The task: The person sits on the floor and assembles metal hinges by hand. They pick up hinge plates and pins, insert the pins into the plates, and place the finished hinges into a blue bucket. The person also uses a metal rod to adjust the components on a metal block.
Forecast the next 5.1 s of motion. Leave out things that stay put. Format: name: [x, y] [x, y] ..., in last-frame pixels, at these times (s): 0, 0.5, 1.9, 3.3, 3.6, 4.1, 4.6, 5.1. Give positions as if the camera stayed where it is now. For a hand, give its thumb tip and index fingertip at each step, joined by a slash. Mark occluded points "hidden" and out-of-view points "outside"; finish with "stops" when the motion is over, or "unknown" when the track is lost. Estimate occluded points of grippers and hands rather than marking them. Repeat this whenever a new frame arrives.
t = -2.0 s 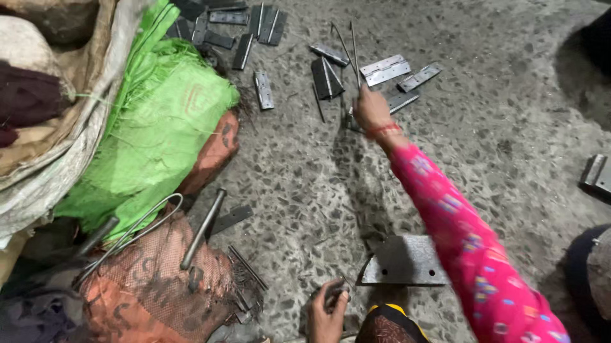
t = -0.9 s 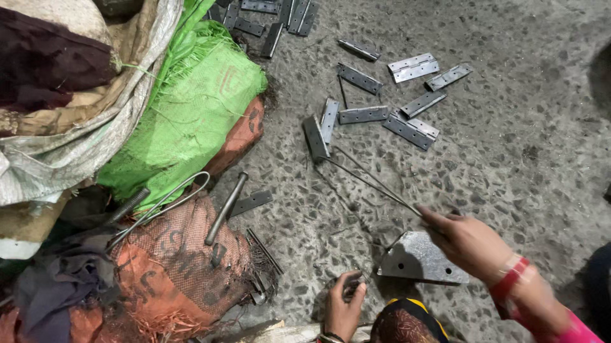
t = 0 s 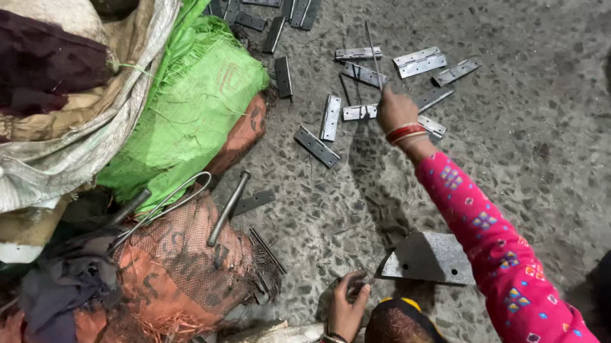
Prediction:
two-pronged wire hook: [370, 67] hidden [455, 216] [406, 140] [437, 219] [309, 73] [388, 217] [373, 183]
wide steel hinge: [420, 62] [420, 62] [381, 202] [374, 219] stops
folded dark hinge: [317, 147] [317, 147] [317, 147] [317, 147] [317, 147] [317, 147] [325, 203] [343, 248]
folded steel hinge: [358, 53] [378, 163] [365, 185] stops
folded steel hinge: [364, 74] [394, 168] [398, 182] stops
folded steel hinge: [360, 112] [375, 187] [356, 226] [325, 248] stops
folded steel hinge: [455, 72] [455, 72] [455, 72] [389, 102] [416, 199] [413, 200] stops
folded steel hinge: [434, 98] [434, 98] [434, 98] [365, 125] [359, 148] [359, 148] [359, 148] [340, 162]
right hand: [386, 104]/[389, 95] [449, 244]/[449, 216] [506, 299]/[509, 265] [429, 195]/[435, 172] [467, 278]/[465, 239] [333, 110]/[331, 99] [445, 280]/[436, 243] [396, 229]/[394, 205]

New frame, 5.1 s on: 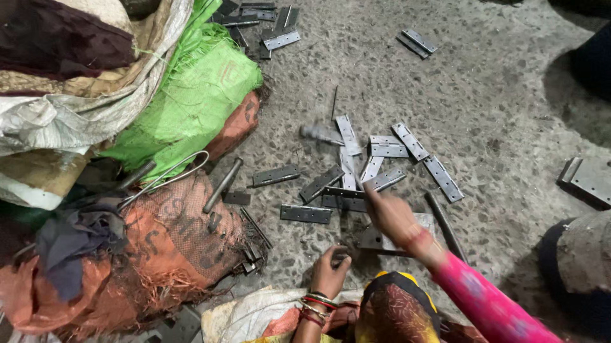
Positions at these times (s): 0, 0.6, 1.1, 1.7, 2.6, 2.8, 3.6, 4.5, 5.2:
two-pronged wire hook: [351, 167] [300, 198] [392, 160] [435, 189] [461, 238] [506, 192] [510, 204] stops
folded steel hinge: [322, 134] [329, 176] [329, 176] [329, 176] hidden hidden hidden hidden hidden
wide steel hinge: [389, 146] [389, 146] [389, 146] [389, 146] [388, 170] [385, 164] stops
folded steel hinge: [443, 178] [443, 178] [443, 178] [443, 178] [443, 178] [443, 178] [426, 193] [349, 247] hidden
folded steel hinge: [410, 141] [410, 141] [410, 141] [410, 141] [401, 173] [393, 167] stops
folded dark hinge: [276, 175] [279, 177] [349, 233] stops
left hand: [349, 260]/[345, 251] [347, 256]/[343, 248] [351, 257]/[346, 248] [352, 257]/[348, 248] [354, 255]/[349, 247] [353, 254]/[349, 245] [349, 254]/[345, 245] [343, 243]/[344, 240] [307, 233]/[312, 230]
right hand: [370, 206]/[368, 185] [354, 251]/[342, 218] [413, 206]/[416, 182] [441, 223]/[445, 205] [485, 310]/[492, 282] [503, 268]/[518, 243] [443, 205]/[445, 194] [364, 262]/[359, 253] [353, 203]/[352, 193]

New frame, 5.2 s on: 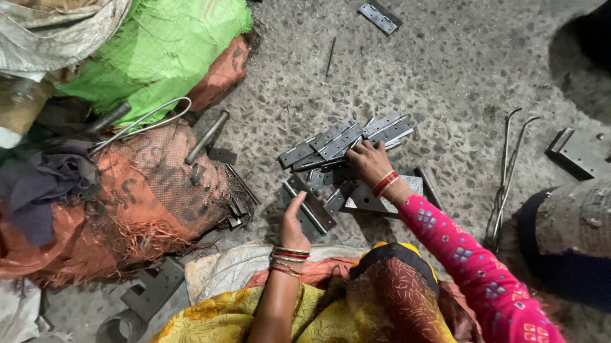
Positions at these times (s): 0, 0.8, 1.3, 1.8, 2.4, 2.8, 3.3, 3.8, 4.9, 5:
thick metal rod: [430, 192] [430, 192] [430, 192] [430, 192] [430, 192] [430, 192] [430, 192] [430, 192] [430, 192] [450, 179]
stack of metal hinges: [308, 206] [280, 204] [273, 207] [306, 210] [304, 211] [305, 211] [302, 209] [304, 206] [308, 209] [308, 210]
wide steel hinge: [329, 177] [307, 182] [367, 156] [387, 185] [392, 184] [388, 195] [427, 167] [385, 191] [392, 191] [397, 191]
left hand: [301, 195]/[306, 193] [284, 195]/[287, 191] [277, 197]/[278, 192] [308, 203]/[312, 199] [306, 200]/[308, 196] [304, 202]/[307, 199] [305, 200]/[305, 197] [306, 201]/[307, 197] [309, 199]/[313, 195] [309, 199]/[312, 195]
right hand: [350, 168]/[349, 157] [320, 202]/[308, 194] [382, 177]/[375, 164] [397, 202]/[397, 179] [406, 189]/[402, 181] [403, 216]/[394, 188] [430, 194]/[434, 183] [399, 210]/[398, 199] [430, 195]/[421, 179] [441, 195]/[437, 176]

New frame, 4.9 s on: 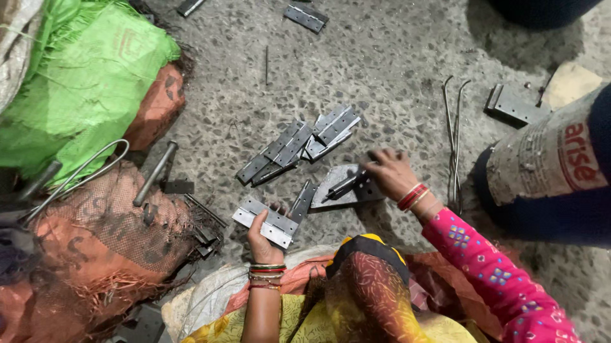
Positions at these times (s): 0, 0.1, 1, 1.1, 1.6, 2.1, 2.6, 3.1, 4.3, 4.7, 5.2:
thick metal rod: [374, 158] [381, 165] [361, 188] [362, 188] [391, 179] stops
left hand: [264, 212]/[268, 207] [264, 212]/[267, 207] [267, 211]/[268, 208] [268, 210]/[267, 207] [272, 213]/[276, 210] [272, 213]/[275, 209] [267, 215]/[271, 211] [253, 216]/[264, 212] [263, 219]/[262, 218] [263, 219]/[258, 217] [264, 218]/[264, 217]
right hand: [381, 179]/[370, 166] [391, 177]/[383, 160] [377, 210]/[385, 213] [381, 211]/[387, 215] [359, 186]/[349, 159] [346, 180]/[349, 162] [296, 160]/[295, 152] [288, 177]/[282, 174] [350, 209]/[346, 187] [345, 191]/[350, 180] [357, 214]/[351, 193]

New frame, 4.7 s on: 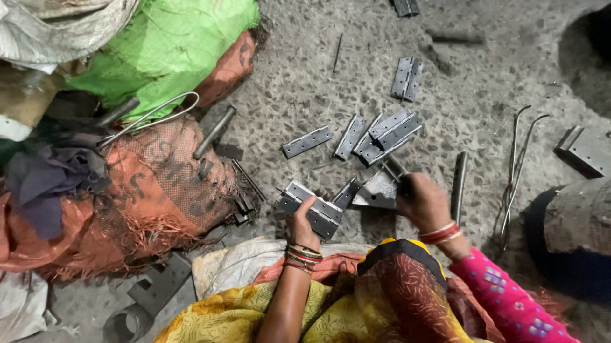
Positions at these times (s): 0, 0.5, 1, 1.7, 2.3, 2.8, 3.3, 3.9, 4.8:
stack of metal hinges: [310, 209] [310, 210] [310, 214] [314, 207] [309, 211] [314, 214] [312, 213] [321, 212] [405, 182]
folded dark hinge: [346, 193] [346, 193] [346, 193] [346, 193] [335, 194] [323, 184] [387, 155] [392, 174] hidden
left hand: [311, 201]/[306, 199] [311, 201]/[309, 200] [310, 201]/[311, 201] [308, 195]/[313, 195] [302, 199]/[316, 191] [310, 202]/[321, 196] [310, 200]/[313, 197] [314, 197]/[319, 196] [421, 189]/[404, 169]
right hand: [398, 194]/[407, 184] [401, 220]/[401, 198] [437, 200]/[449, 180] [383, 195]/[379, 190] [341, 204]/[333, 194] [336, 190]/[330, 177] [402, 178]/[400, 161] [400, 192]/[401, 184] [459, 210]/[467, 214]

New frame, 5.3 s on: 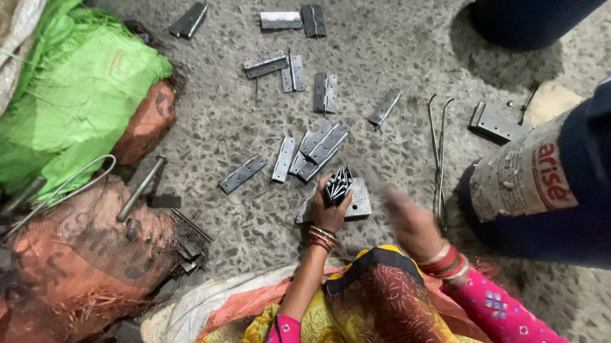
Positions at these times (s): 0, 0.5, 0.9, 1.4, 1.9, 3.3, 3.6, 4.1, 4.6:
thick metal rod: [377, 184] [354, 172] [384, 191] [392, 205] [392, 205] [392, 205] [392, 205] [392, 205] hidden
stack of metal hinges: [337, 187] [339, 187] [332, 187] [365, 204] hidden hidden hidden hidden hidden
folded steel hinge: [327, 143] [327, 143] [327, 143] [327, 143] [327, 143] [327, 143] [327, 143] [321, 152] [318, 165]
left hand: [352, 194]/[334, 177] [352, 194]/[335, 177] [347, 193]/[334, 182] [355, 198]/[358, 187] [286, 223]/[290, 216] [291, 223]/[294, 220] [283, 221]/[287, 215] [282, 222]/[283, 217] [276, 222]/[277, 215]
right hand: [382, 205]/[384, 190] [389, 198]/[388, 188] [393, 214]/[404, 206] [381, 221]/[366, 208] [461, 143]/[456, 131] [336, 215]/[327, 196] [314, 193]/[315, 191] [328, 143]/[328, 138] [319, 167]/[309, 149]

